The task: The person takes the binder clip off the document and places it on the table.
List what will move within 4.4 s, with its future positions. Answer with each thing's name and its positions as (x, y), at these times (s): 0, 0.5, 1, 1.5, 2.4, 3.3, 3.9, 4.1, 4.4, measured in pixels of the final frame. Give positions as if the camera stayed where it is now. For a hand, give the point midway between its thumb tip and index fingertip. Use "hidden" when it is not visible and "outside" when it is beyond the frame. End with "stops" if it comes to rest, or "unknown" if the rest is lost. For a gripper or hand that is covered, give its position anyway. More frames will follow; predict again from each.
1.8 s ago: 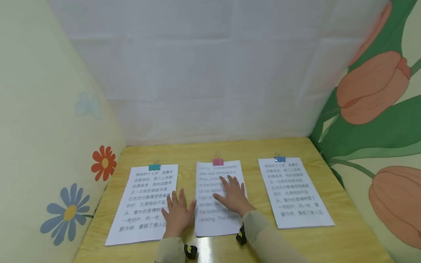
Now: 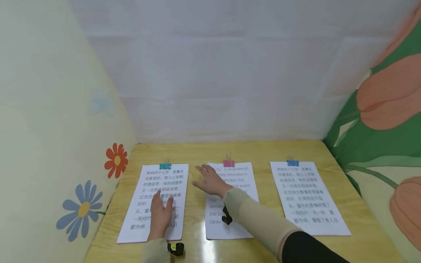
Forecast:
Chinese-text paper document: (156, 201) (156, 201) (156, 201) (155, 200) (160, 199) (174, 206) (180, 208) (180, 210) (182, 211)
teal binder clip: (165, 167) (165, 167) (165, 167) (165, 165) (167, 164) (168, 172) (178, 168) (180, 167) (183, 168)
left hand: (157, 194) (147, 197) (143, 198) (140, 199) (133, 199) (146, 199) (150, 198) stops
right hand: (187, 174) (177, 171) (172, 169) (173, 169) (170, 181) (177, 185) (177, 162) stops

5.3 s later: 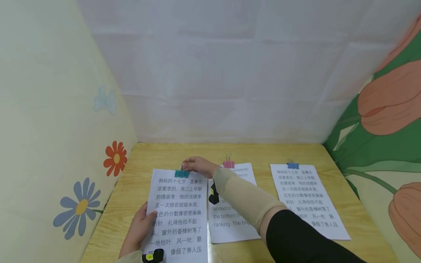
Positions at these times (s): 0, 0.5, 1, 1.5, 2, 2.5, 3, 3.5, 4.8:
Chinese-text paper document: (178, 216) (177, 215) (176, 216) (175, 217) (171, 214) (164, 206) (159, 200) (156, 201) (152, 203)
teal binder clip: (182, 173) (181, 172) (179, 173) (184, 160) (194, 167) (194, 179) (192, 184) (190, 186) (190, 187)
left hand: (147, 205) (147, 204) (146, 205) (145, 207) (139, 206) (132, 198) (128, 191) (125, 192) (114, 196)
right hand: (174, 164) (174, 165) (172, 166) (179, 153) (186, 158) (185, 171) (184, 174) (182, 177) (181, 175)

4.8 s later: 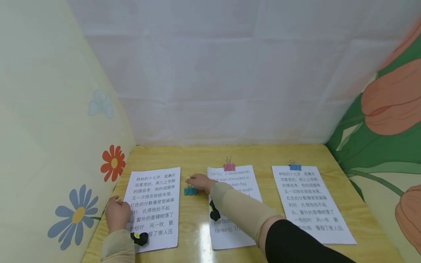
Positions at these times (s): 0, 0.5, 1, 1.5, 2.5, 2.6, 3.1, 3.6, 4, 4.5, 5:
left hand: (112, 201) (128, 205) (154, 197) (183, 196) (208, 199) (208, 198) (207, 197) stops
right hand: (181, 179) (182, 177) (194, 166) (215, 157) (222, 156) stops

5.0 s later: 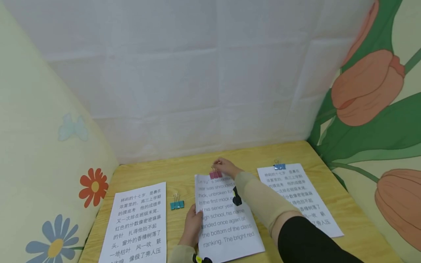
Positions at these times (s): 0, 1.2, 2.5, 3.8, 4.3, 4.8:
pink binder clip: (216, 175) (215, 173) (217, 164) (225, 166) (228, 167) (229, 169)
right hand: (206, 166) (205, 164) (210, 155) (217, 155) (220, 156) (219, 159)

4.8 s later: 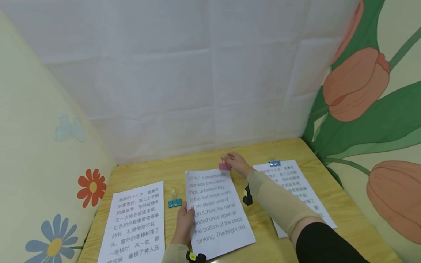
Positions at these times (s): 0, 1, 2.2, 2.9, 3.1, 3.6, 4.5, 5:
pink binder clip: (225, 167) (233, 173) (240, 187) (243, 189) stops
right hand: (215, 157) (224, 163) (231, 175) (233, 177) (234, 177) (233, 178) (234, 179) (238, 177)

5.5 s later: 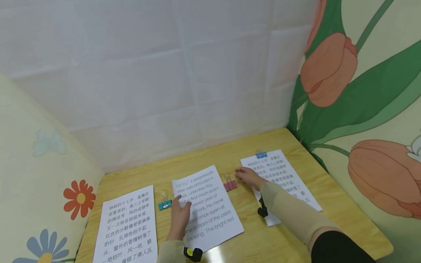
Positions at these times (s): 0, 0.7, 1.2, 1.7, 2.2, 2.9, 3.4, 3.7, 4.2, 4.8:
left hand: (176, 198) (196, 192) (209, 193) (216, 197) (222, 199) (230, 200) (235, 199) (236, 199) (239, 199) (245, 197)
right hand: (228, 173) (236, 168) (241, 165) (243, 164) (244, 163) (249, 160) (252, 159) (252, 158) stops

